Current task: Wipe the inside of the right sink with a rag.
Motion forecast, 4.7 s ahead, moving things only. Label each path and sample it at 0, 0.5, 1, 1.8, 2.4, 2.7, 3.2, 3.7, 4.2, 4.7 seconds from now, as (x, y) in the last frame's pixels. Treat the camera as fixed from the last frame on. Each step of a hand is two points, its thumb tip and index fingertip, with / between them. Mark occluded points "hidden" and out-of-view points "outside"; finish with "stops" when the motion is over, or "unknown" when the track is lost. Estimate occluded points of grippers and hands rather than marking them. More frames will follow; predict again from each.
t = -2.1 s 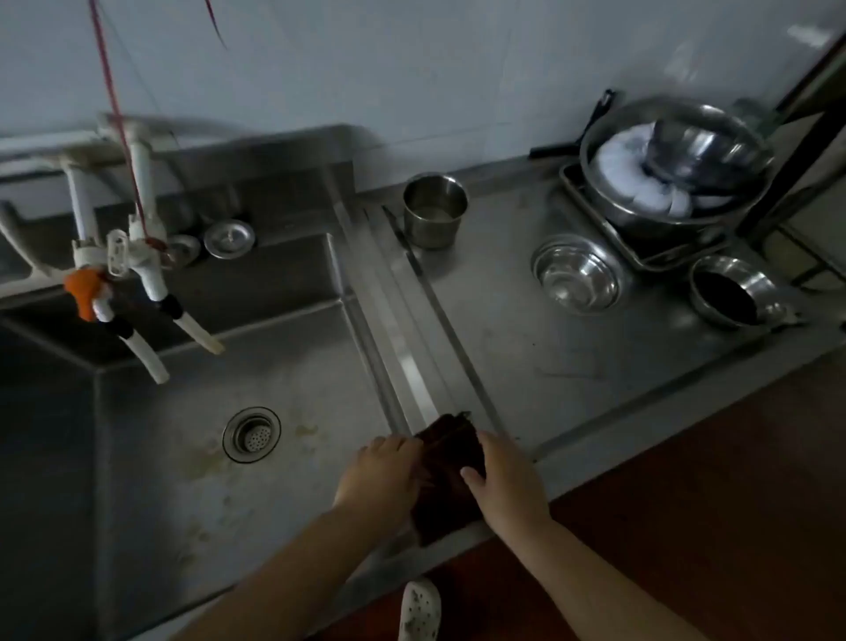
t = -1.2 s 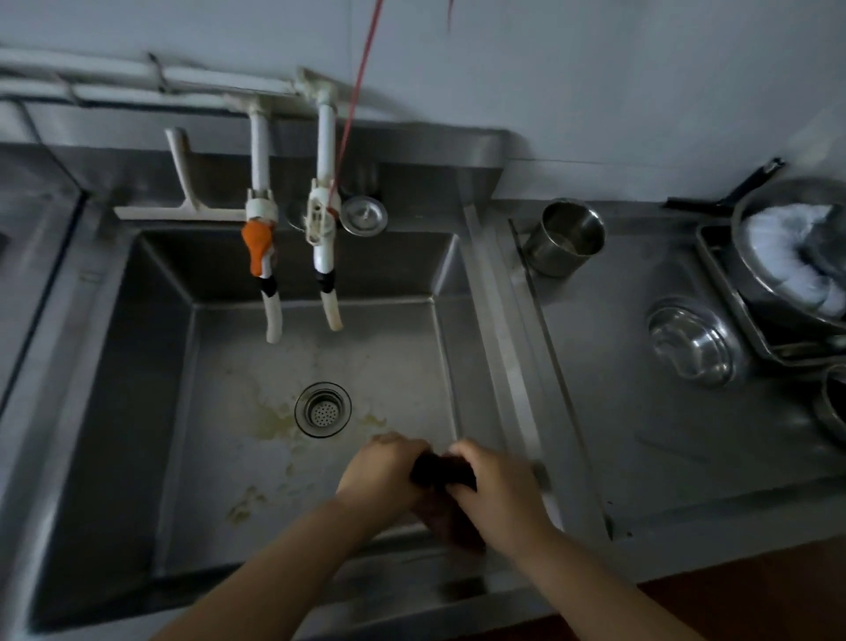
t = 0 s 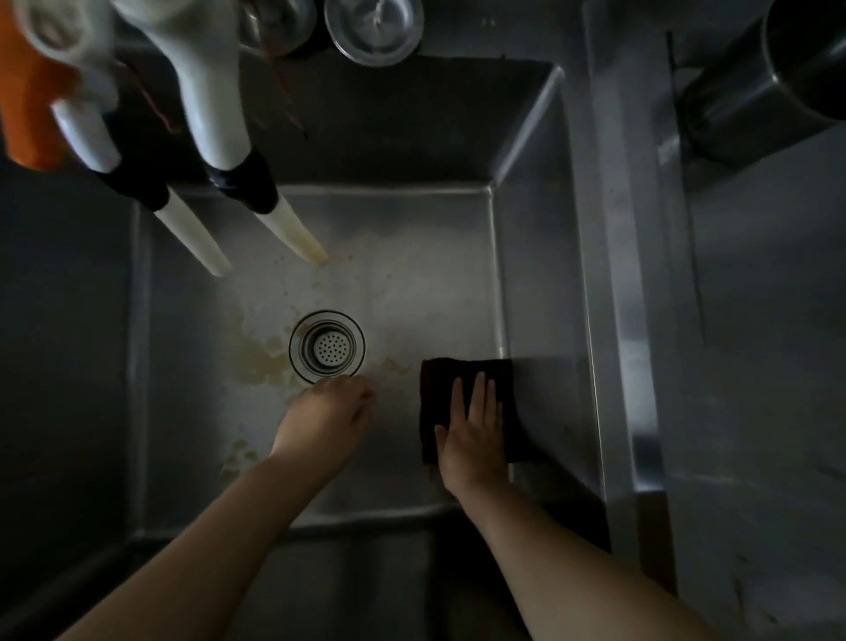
dark brown rag: (465, 407) (460, 276) (454, 257) (431, 438) (407, 253) (399, 242) (399, 413) (376, 355) (349, 231) (271, 338)
left hand: (365, 400)/(371, 388) (345, 379)/(358, 359) (326, 368)/(335, 350) (263, 428)/(276, 397) (253, 389)/(262, 361) (240, 402)/(244, 371) (193, 404)/(202, 369) (21, 337)/(30, 317) outside outside
right hand: (439, 419)/(461, 375) (429, 280)/(461, 239) (426, 268)/(447, 225) (392, 467)/(412, 410) (367, 271)/(385, 221) (366, 260)/(365, 210) (384, 474)/(370, 410) (343, 373)/(346, 327) (312, 250)/(324, 205) (250, 369)/(233, 322)

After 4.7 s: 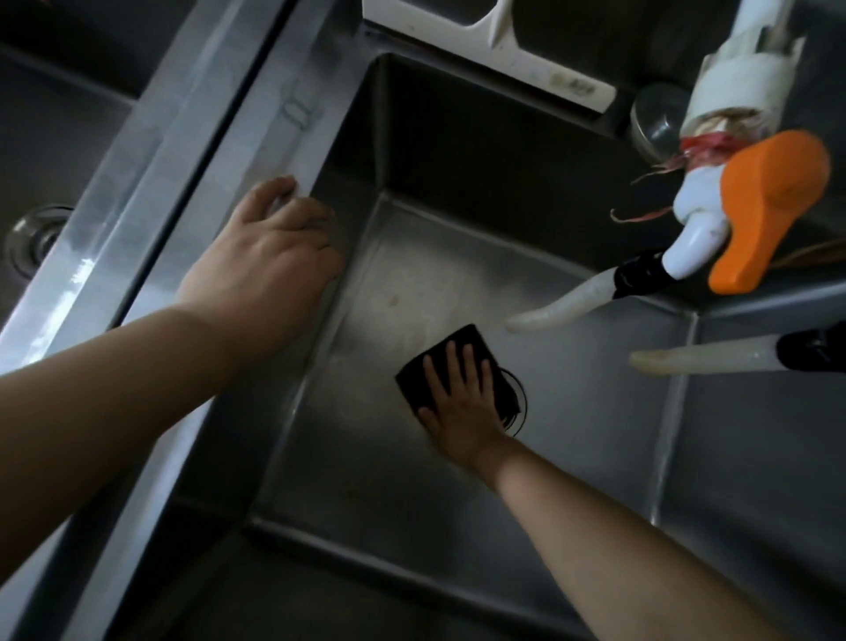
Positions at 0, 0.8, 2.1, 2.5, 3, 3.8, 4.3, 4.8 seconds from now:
dark brown rag: (456, 383) (471, 289) (389, 290) (344, 403) (345, 503) (428, 370) (421, 537) (509, 457)
left hand: (305, 265)/(320, 268) (313, 258)/(320, 270) (326, 245)/(327, 260) (315, 249)/(322, 246) (302, 309)/(299, 313) (327, 317)/(291, 326) (336, 348)/(306, 325) (374, 451)/(398, 394)
right hand: (421, 404)/(428, 354) (438, 299)/(447, 255) (348, 311)/(355, 265) (304, 432)/(306, 380) (328, 552)/(302, 517) (394, 390)/(400, 343) (404, 576)/(380, 536) (477, 480)/(476, 429)

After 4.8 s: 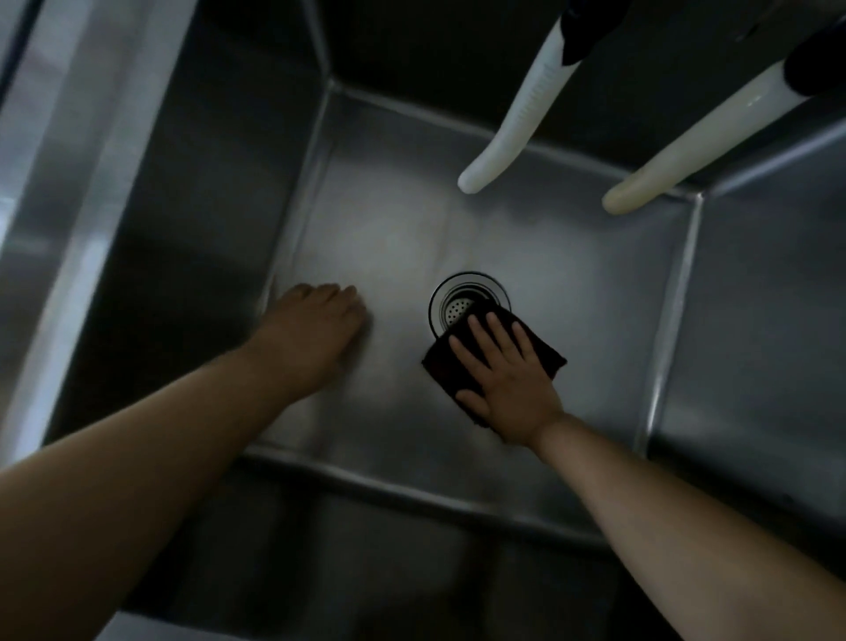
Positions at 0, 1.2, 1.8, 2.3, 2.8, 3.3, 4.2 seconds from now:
dark brown rag: (493, 362) (540, 337) (411, 289) (468, 181) (390, 340) (407, 174) (340, 413)
left hand: (340, 358)/(363, 298) (347, 387)/(371, 299) (344, 380)/(358, 289) (341, 386)/(344, 289) (276, 264)/(303, 253) (195, 214)/(221, 226) (222, 231)/(236, 251)
right hand: (460, 388)/(457, 337) (515, 350)/(527, 307) (388, 311)/(383, 262) (440, 189)/(451, 142) (372, 373)/(356, 325) (373, 185)/(374, 135) (329, 455)/(300, 420)

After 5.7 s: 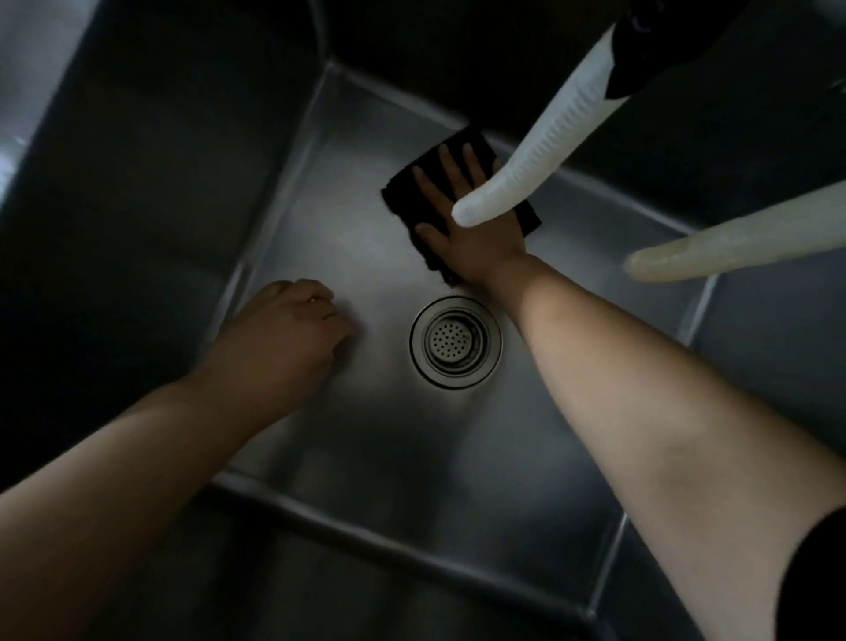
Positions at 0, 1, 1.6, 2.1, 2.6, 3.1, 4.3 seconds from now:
dark brown rag: (457, 202) (539, 493) (615, 367) (658, 300) (549, 496) (363, 365) (353, 314)
left hand: (327, 355)/(331, 351) (275, 394)/(275, 377) (330, 383)/(335, 369) (350, 400)/(342, 388) (247, 413)/(276, 382) (207, 387)/(221, 369) (228, 364)/(232, 359)
right hand: (419, 224)/(421, 173) (486, 508)/(514, 447) (563, 369)/(602, 317) (610, 292)/(651, 250) (498, 515)/(525, 452) (333, 410)/(316, 350) (317, 360)/(295, 305)

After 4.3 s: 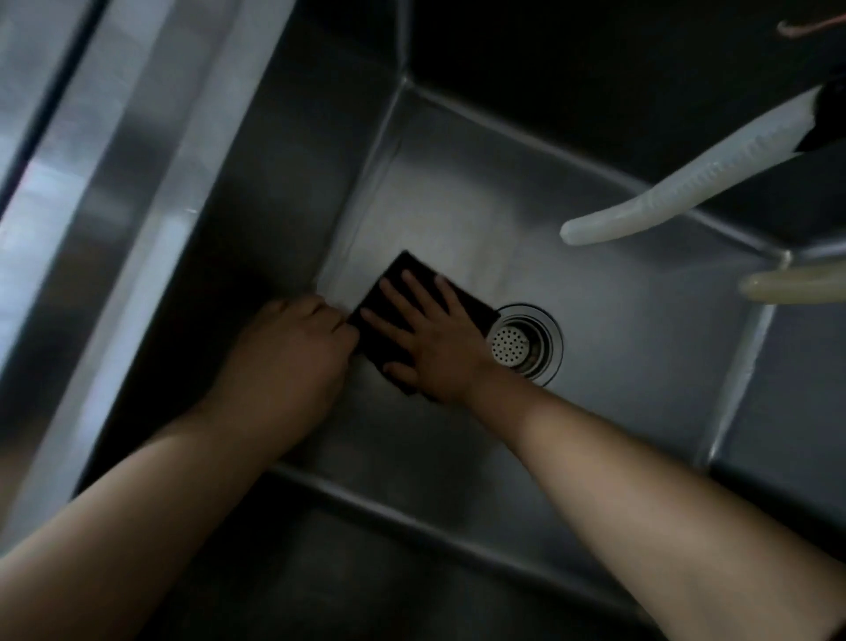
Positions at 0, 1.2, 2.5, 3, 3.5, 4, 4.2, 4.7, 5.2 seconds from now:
dark brown rag: (423, 320) (611, 443) (618, 412) (538, 355) (536, 357) (530, 356) (527, 356) (539, 359) (530, 363)
left hand: (336, 369)/(331, 363) (347, 334)/(339, 324) (453, 378)/(467, 355) (459, 368)/(503, 334) (476, 361)/(507, 333) (467, 363)/(503, 332) stops
right hand: (389, 363)/(369, 311) (564, 448)/(579, 405) (607, 430)/(601, 381) (516, 372)/(510, 351) (496, 368)/(504, 350) (494, 364)/(496, 338) (502, 362)/(495, 356) (504, 367)/(511, 346) (509, 367)/(496, 356)

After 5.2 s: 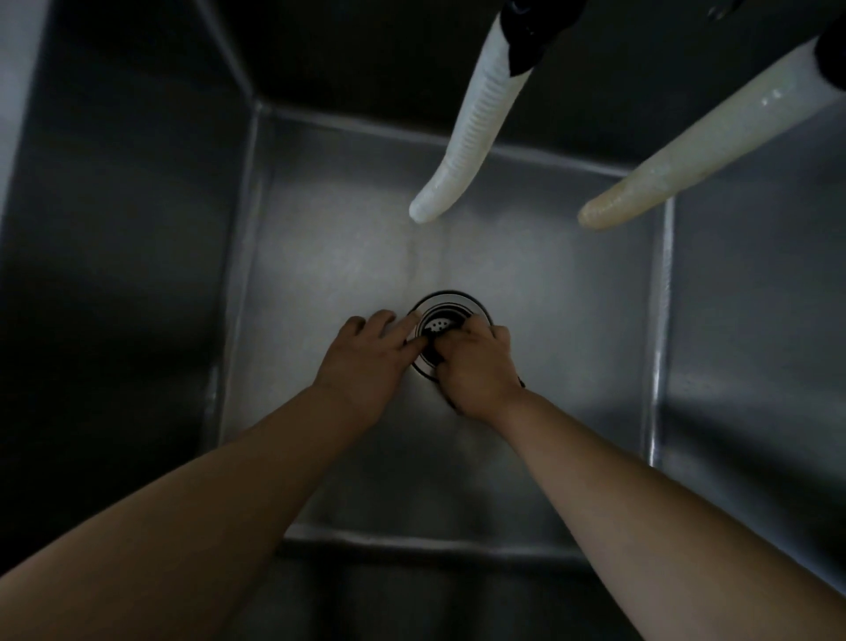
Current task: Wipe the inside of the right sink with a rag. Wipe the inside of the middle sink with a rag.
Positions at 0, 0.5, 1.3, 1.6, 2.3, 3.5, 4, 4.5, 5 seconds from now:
dark brown rag: (463, 348) (563, 314) (323, 301) (423, 180) (555, 419) hidden hidden outside outside
left hand: (394, 366)/(428, 320) (378, 377)/(378, 315) (262, 386)/(253, 325) (281, 353)/(276, 296) (268, 445)/(266, 382) unknown
right hand: (443, 357)/(429, 350) (545, 346)/(547, 290) (317, 354)/(294, 310) (400, 218)/(402, 172) (527, 453)/(526, 393) unknown

